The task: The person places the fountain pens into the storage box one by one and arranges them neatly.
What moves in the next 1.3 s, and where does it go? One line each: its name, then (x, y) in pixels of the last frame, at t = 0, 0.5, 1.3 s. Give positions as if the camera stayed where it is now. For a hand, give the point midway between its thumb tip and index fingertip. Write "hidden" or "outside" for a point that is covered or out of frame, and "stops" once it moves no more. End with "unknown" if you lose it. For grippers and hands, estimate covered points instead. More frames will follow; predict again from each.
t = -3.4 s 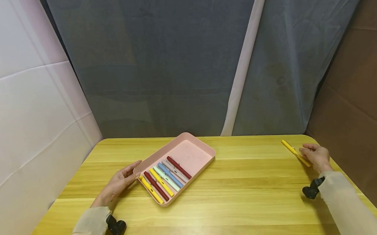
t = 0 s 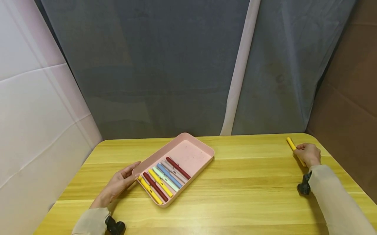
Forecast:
yellow fountain pen: hidden (294, 151) (282, 144)

